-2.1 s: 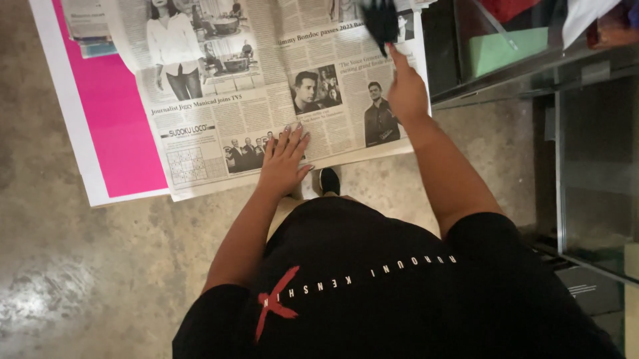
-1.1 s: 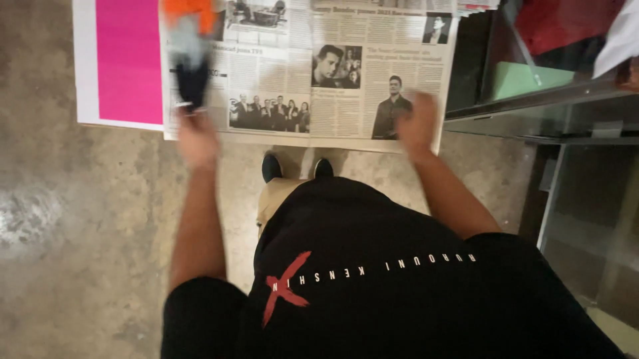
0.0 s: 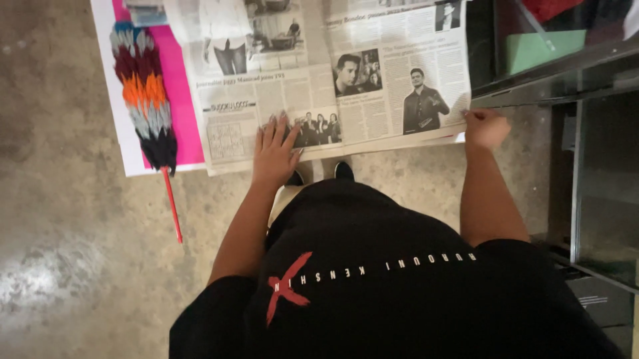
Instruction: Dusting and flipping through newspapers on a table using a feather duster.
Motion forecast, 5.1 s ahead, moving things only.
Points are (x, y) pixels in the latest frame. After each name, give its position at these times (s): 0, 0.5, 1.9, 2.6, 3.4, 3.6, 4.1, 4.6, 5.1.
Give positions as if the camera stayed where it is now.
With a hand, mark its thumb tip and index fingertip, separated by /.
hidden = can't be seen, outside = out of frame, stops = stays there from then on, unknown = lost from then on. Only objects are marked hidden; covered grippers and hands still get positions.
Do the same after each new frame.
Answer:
multicolored feather duster: (151, 118) (151, 118) (140, 126) (277, 117) (302, 133) (200, 143) (264, 37) (283, 3) outside
Manila Bulletin newspaper: (329, 78) (317, 67) (319, 71) (326, 63) (329, 56) (327, 53) (316, 41) (304, 48) (305, 41)
left hand: (300, 152)/(297, 124) (327, 109)/(323, 91) (165, 159)/(123, 159) (275, 184)/(274, 175) (288, 196)/(283, 192) (224, 199)/(225, 198) (246, 103)/(244, 94) (257, 72)/(255, 67) (186, 76)/(181, 73)
right hand: (466, 112)/(475, 112) (400, 90)/(398, 91) (365, 129)/(362, 103) (357, 131)/(349, 106) (351, 136)/(342, 111) (353, 137)/(342, 113) (348, 140)/(339, 115) (344, 145)/(333, 122) (338, 136)/(330, 117)

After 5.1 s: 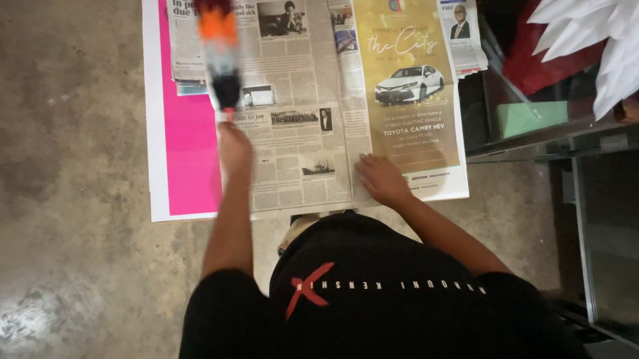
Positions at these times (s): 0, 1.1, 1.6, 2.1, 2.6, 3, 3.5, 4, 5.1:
multicolored feather duster: (222, 55) (391, 60) (366, 140) (376, 164) (438, 115) (259, 120) (178, 129) (187, 138) (187, 138)
Manila Bulletin newspaper: (339, 102) (341, 95) (340, 98) (342, 104) (340, 104) (340, 104) (336, 89) (334, 96) (280, 110)
left hand: (233, 127)/(228, 125) (317, 186)/(307, 161) (318, 186)/(308, 161) (319, 187)/(308, 163) (346, 187)/(334, 168) (289, 170)/(287, 160) (190, 185)/(182, 186) (286, 183)/(275, 159) (223, 154)/(217, 155)
right hand: (364, 183)/(357, 165) (410, 123)/(411, 110) (413, 203)/(400, 182) (449, 219)/(451, 205) (441, 187)/(439, 164) (354, 168)/(354, 160) (435, 159)/(456, 153) (435, 161)/(461, 157) (344, 151)/(347, 132)

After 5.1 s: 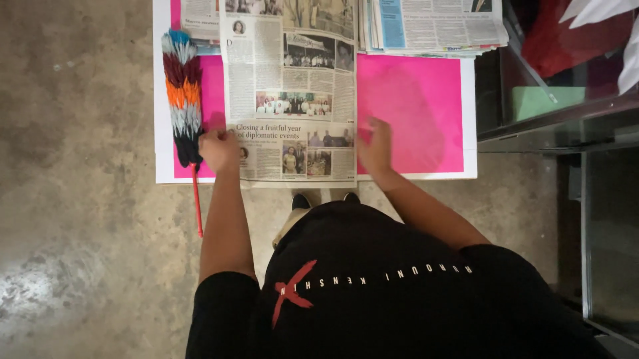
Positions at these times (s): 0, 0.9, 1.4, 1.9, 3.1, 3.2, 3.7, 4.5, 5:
multicolored feather duster: (186, 118) (186, 118) (186, 118) (186, 118) (186, 118) (186, 118) (189, 126) (271, 139) (190, 164)
Manila Bulletin newspaper: (292, 90) (341, 83) (369, 102) (368, 111) (347, 112) (347, 112) (347, 112) (312, 123) (313, 111)
left hand: (230, 132)/(224, 134) (338, 173)/(336, 170) (356, 163)/(348, 136) (323, 160)/(297, 141) (245, 185)/(203, 177) (239, 189)/(201, 180) (218, 209)/(208, 206) (259, 224)/(256, 223) (229, 232)/(231, 233)
right hand: (355, 137)/(360, 117) (429, 74)/(428, 63) (432, 56)/(425, 52) (350, 80)/(347, 40) (257, 126)/(227, 89) (260, 127)/(232, 90) (277, 117)/(262, 78) (339, 143)/(338, 122) (343, 146)/(338, 122)

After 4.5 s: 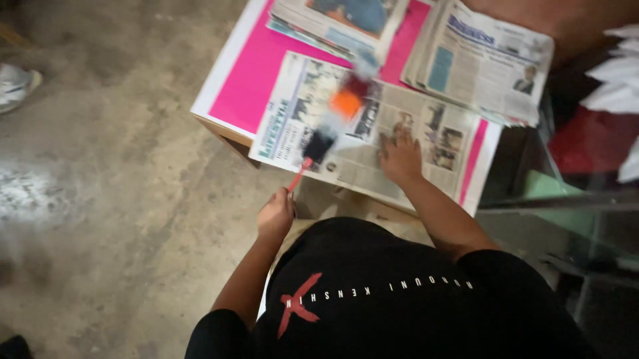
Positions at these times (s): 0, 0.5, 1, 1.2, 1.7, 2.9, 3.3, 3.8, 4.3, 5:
multicolored feather duster: (334, 122) (258, 119) (261, 110) (334, 119) (376, 93) (400, 168) (370, 138) (356, 137) (303, 106) (454, 115)
Manila Bulletin newspaper: (364, 130) (369, 121) (365, 121) (361, 128) (367, 137) (358, 137) (351, 140) (351, 136) (342, 131) (364, 136)
left hand: (288, 198)/(285, 197) (259, 195)/(259, 199) (253, 187)/(252, 191) (274, 188)/(273, 183) (311, 176)/(306, 161) (312, 166)/(317, 137) (287, 181)/(292, 163) (249, 164)/(221, 147) (230, 155)/(228, 156) (327, 150)/(333, 136)
right hand: (382, 155)/(387, 137) (384, 159)/(386, 138) (385, 161)/(387, 140) (388, 163)/(388, 142) (325, 160)/(322, 149) (398, 238)/(401, 225) (369, 203)/(373, 187) (377, 203)/(371, 179) (331, 172)/(328, 150) (435, 180)/(450, 165)

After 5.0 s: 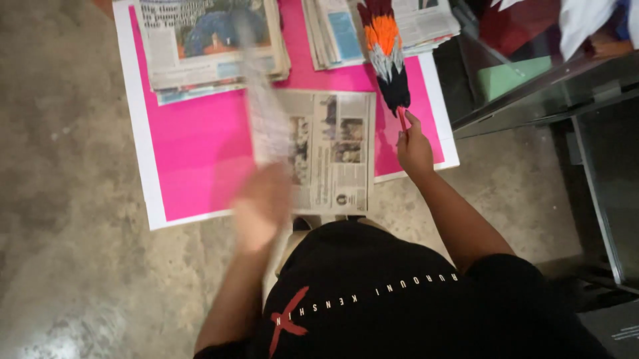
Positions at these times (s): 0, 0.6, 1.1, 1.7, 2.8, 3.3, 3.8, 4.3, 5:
multicolored feather duster: (388, 60) (340, 24) (309, 0) hidden (303, 9) (303, 9) (316, 9) (367, 66) (380, 123)
Manila Bulletin newspaper: (312, 150) (322, 143) (279, 154) (303, 13) outside (398, 7) stops
Sunday Bulletin newspaper with peacock photo: (210, 35) (210, 35) (210, 35) (210, 35) (210, 35) (209, 30) (277, 119) (309, 143) (347, 121)
left hand: (285, 185)/(282, 172) (294, 163)/(261, 155) (224, 178)/(222, 160) (283, 66)/(271, 53) (304, 33)/(289, 19) (266, 84)/(261, 62) (329, 161)/(329, 157) (314, 179)/(316, 161) (303, 172)/(289, 146)
right hand: (402, 134)/(408, 113) (363, 94)/(363, 70) (331, 78)/(330, 62) (396, 71)/(382, 91) (377, 49)/(381, 24) (359, 58)/(363, 59) (351, 73)/(352, 74) (386, 140)/(388, 135) (401, 195)/(399, 171)

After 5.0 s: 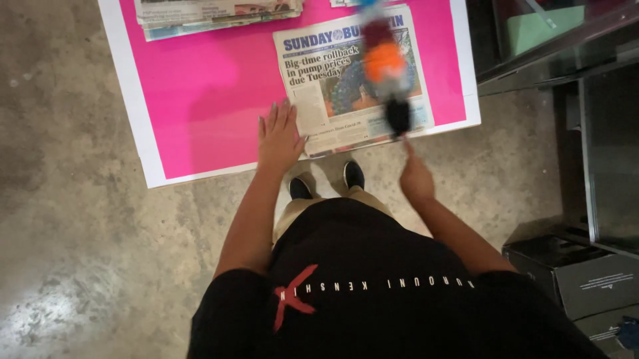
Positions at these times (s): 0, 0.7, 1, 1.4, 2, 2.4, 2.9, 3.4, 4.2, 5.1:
multicolored feather duster: (391, 85) (415, 73) (304, 125) (302, 122) (321, 100) (411, 49) (440, 64) (319, 120) (406, 77) (258, 101)
Sunday Bulletin newspaper with peacock photo: (353, 80) (348, 78) (348, 77) (348, 78) (349, 74) (332, 92) (339, 88) (340, 84) (346, 88) (345, 82)
left hand: (303, 136)/(289, 106) (308, 146)/(291, 119) (302, 149)/(288, 134) (305, 156)/(285, 127) (306, 155)/(288, 134) (295, 144)/(305, 133) (262, 46)/(247, 19) (304, 151)/(288, 128) (305, 143)/(280, 118) (317, 151)/(319, 149)
right hand: (405, 165)/(405, 139) (417, 157)/(425, 132) (373, 177)/(362, 156) (373, 179)/(356, 156) (380, 165)/(369, 145) (432, 139)/(439, 113) (438, 153)/(446, 131) (383, 180)/(367, 157) (418, 161)/(419, 143) (327, 165)/(319, 149)

